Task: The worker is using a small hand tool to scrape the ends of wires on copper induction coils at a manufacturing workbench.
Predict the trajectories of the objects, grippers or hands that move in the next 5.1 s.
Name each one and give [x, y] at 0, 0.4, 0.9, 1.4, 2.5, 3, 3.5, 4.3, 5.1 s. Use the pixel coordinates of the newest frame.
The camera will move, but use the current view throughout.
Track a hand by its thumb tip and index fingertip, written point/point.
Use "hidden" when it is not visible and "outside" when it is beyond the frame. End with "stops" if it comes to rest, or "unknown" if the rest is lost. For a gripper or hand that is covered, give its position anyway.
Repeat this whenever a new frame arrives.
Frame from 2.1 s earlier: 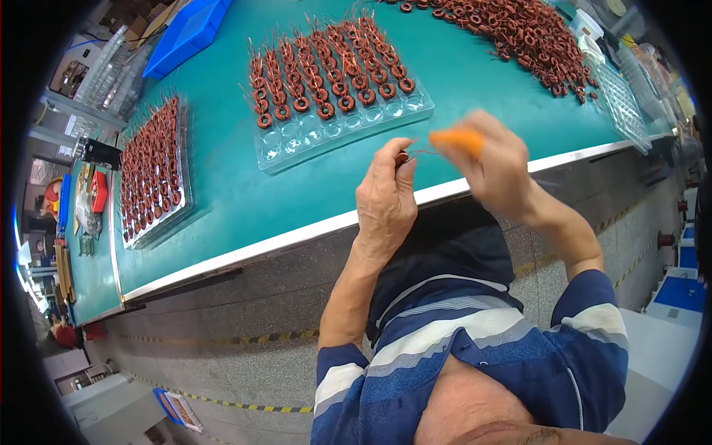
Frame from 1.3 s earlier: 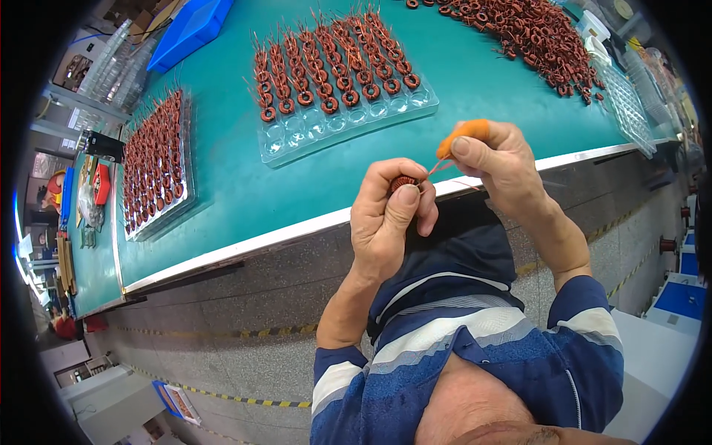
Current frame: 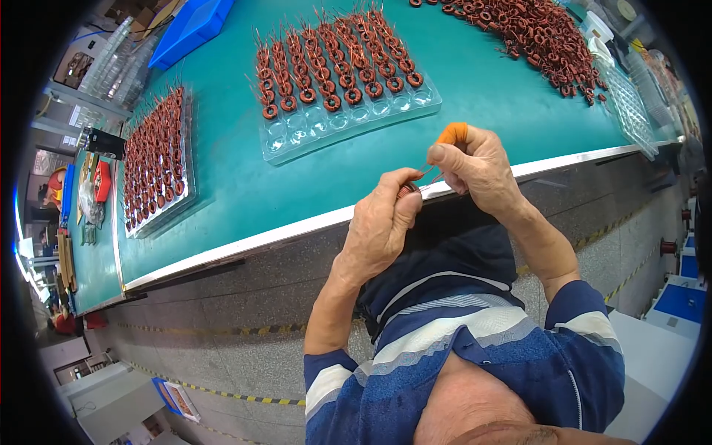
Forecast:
copper wire ring coil: [406, 191] [416, 199] [408, 195] [402, 206] [396, 198] [388, 192] [291, 143] hidden [307, 114]
copper wire ring coil: hidden hidden hidden hidden hidden hidden hidden [529, 74] [403, 160]
left hand: [420, 195]/[414, 173] [424, 206]/[429, 194] [417, 191]/[421, 180] [414, 219]/[407, 189] [401, 196]/[400, 165] [396, 188]/[399, 172] [294, 139]/[291, 136] [345, 107]/[349, 99] [412, 161]/[414, 142]
right hand: [433, 148]/[434, 158] [439, 157]/[421, 166] [427, 176]/[428, 178] [418, 181]/[420, 185] [431, 167]/[429, 127] [445, 139]/[437, 118] [552, 74]/[563, 65] [539, 45]/[521, 38] [425, 116]/[420, 120]

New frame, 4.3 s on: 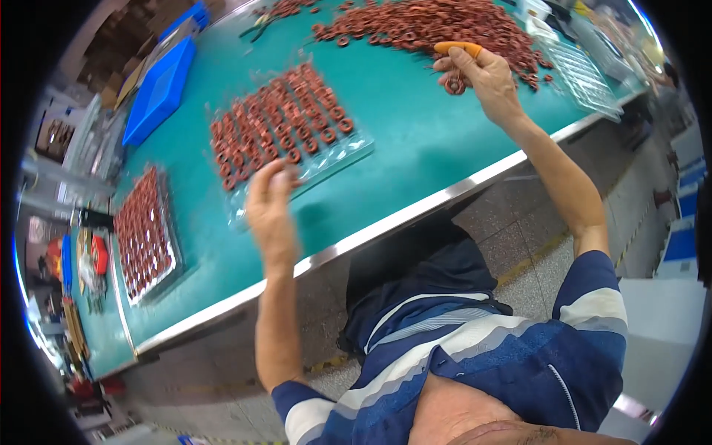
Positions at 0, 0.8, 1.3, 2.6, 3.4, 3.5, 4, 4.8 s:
copper wire ring coil: [454, 85] [243, 285] [255, 264] [275, 268] [283, 279] [284, 278] [284, 273] [291, 275]
left hand: [285, 169]/[289, 160] [344, 209]/[344, 191] [354, 197]/[342, 179] [352, 221]/[349, 202] [350, 239]/[360, 225] [351, 238]/[361, 225] [340, 233]/[354, 223] [362, 259]/[346, 231]
right hand: [456, 52]/[440, 50] [346, 165]/[349, 167] [373, 215]/[371, 213] [368, 179]/[366, 195] [356, 202]/[359, 196] [356, 202]/[358, 196] [357, 185]/[356, 178] [347, 219]/[355, 222]

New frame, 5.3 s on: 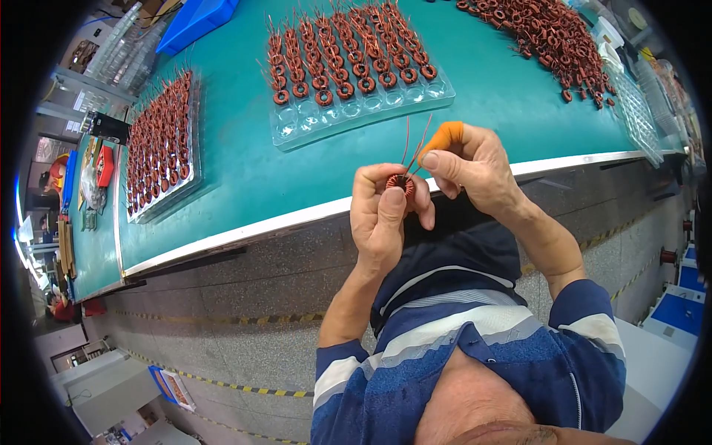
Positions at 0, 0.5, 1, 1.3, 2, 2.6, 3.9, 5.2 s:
copper wire ring coil: [399, 186] [400, 182] [393, 182] [391, 182] [305, 101] stops
copper wire ring coil: hidden hidden hidden hidden hidden hidden [426, 166] [410, 169]
left hand: [396, 187]/[398, 159] [398, 175]/[416, 165] [394, 174]/[404, 160] [400, 176]/[386, 151] [348, 170]/[336, 152] [391, 393]/[402, 348] [414, 145]/[447, 146] [421, 168]/[415, 152]
right hand: [427, 157]/[427, 162] [435, 143]/[429, 128] [434, 146]/[431, 122] [400, 162]/[397, 142] [303, 82]/[304, 69] [554, 84]/[563, 73] [451, 140]/[451, 119] [447, 145]/[451, 138]

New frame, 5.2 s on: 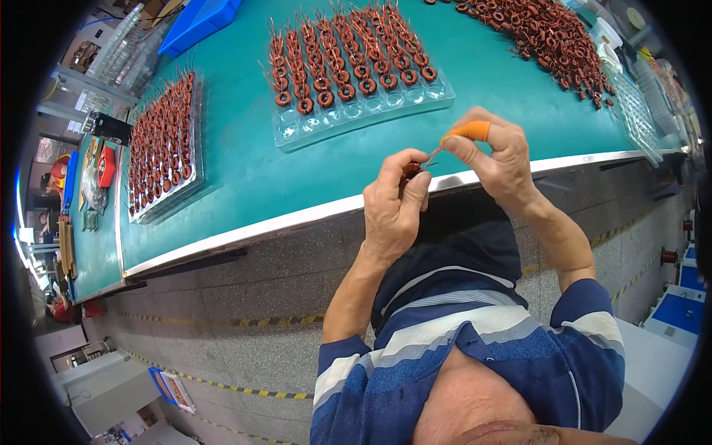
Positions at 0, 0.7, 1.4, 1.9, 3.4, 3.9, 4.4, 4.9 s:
copper wire ring coil: [412, 171] [402, 164] [400, 182] [390, 187] [423, 192] [419, 190] [412, 191] [414, 195]
left hand: [422, 170]/[417, 155] [416, 167]/[409, 141] [399, 179]/[408, 168] [402, 189]/[407, 174] [430, 197]/[427, 171] [427, 191]/[428, 179] [421, 191]/[418, 180] [423, 196]/[427, 181]
right hand: [448, 147]/[452, 141] [427, 152]/[414, 153] [428, 152]/[424, 142] [418, 170]/[422, 155] [458, 181]/[452, 166] [443, 188]/[447, 180] [449, 173]/[448, 145] [437, 180]/[436, 169]

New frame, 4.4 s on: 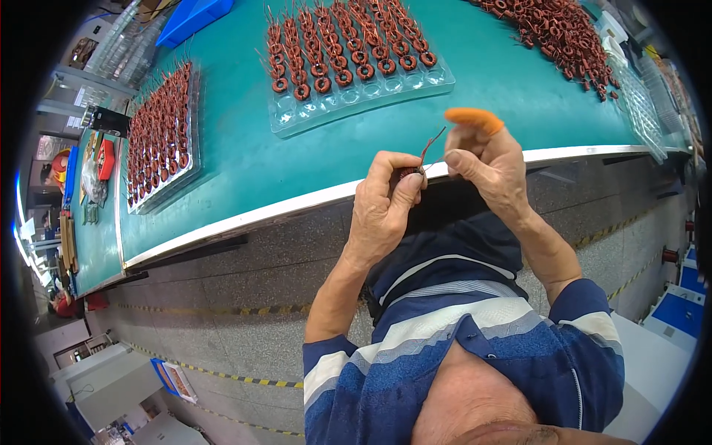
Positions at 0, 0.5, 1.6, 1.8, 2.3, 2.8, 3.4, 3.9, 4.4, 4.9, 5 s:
copper wire ring coil: [409, 176] [411, 180] [414, 187] [414, 182] [421, 178] [409, 179] [397, 183] [302, 147] [285, 96] stops
left hand: [418, 176]/[415, 165] [420, 181]/[424, 166] [416, 183]/[435, 184] [415, 178]/[427, 165] [428, 183]/[420, 164] [422, 189]/[411, 167] [401, 182]/[401, 167] [314, 147]/[311, 145] [283, 88]/[279, 89] [270, 92]/[260, 85] [266, 100]/[257, 92]
right hand: [446, 157]/[446, 129] [435, 164]/[434, 153] [439, 163]/[427, 153] [434, 158]/[425, 151] [435, 160]/[430, 170] [428, 164]/[432, 167] [419, 165]/[416, 168] [491, 87]/[490, 72] [549, 67]/[558, 55] [561, 50]/[560, 48] [550, 42]/[547, 42]

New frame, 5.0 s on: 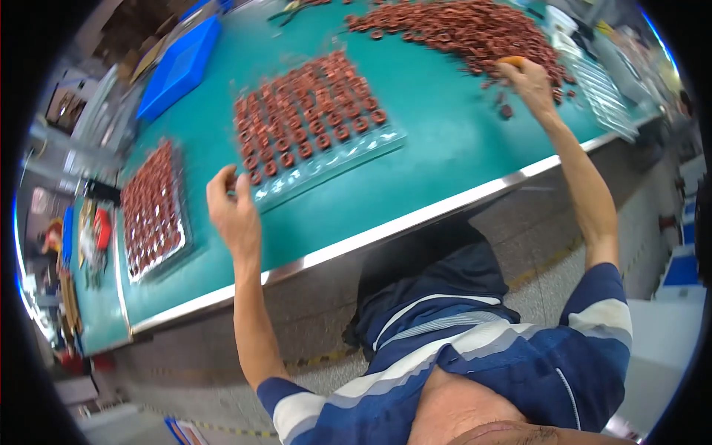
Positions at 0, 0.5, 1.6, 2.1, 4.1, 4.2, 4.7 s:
copper wire ring coil: hidden [420, 107] [389, 204] [381, 201] [356, 213] [364, 213] [359, 221]
copper wire ring coil: [505, 110] [502, 130] stops
left hand: [245, 175]/[237, 167] [369, 162]/[369, 152] [405, 204]/[391, 188] [391, 197]/[386, 179] [373, 209]/[369, 191] [380, 209]/[374, 191] [369, 218]/[373, 209]
right hand: [503, 64]/[501, 64] [471, 63]/[472, 54] [405, 186]/[399, 182] [410, 207]/[407, 201] [397, 183]/[390, 184] [391, 189]/[386, 195] [394, 178]/[388, 175]

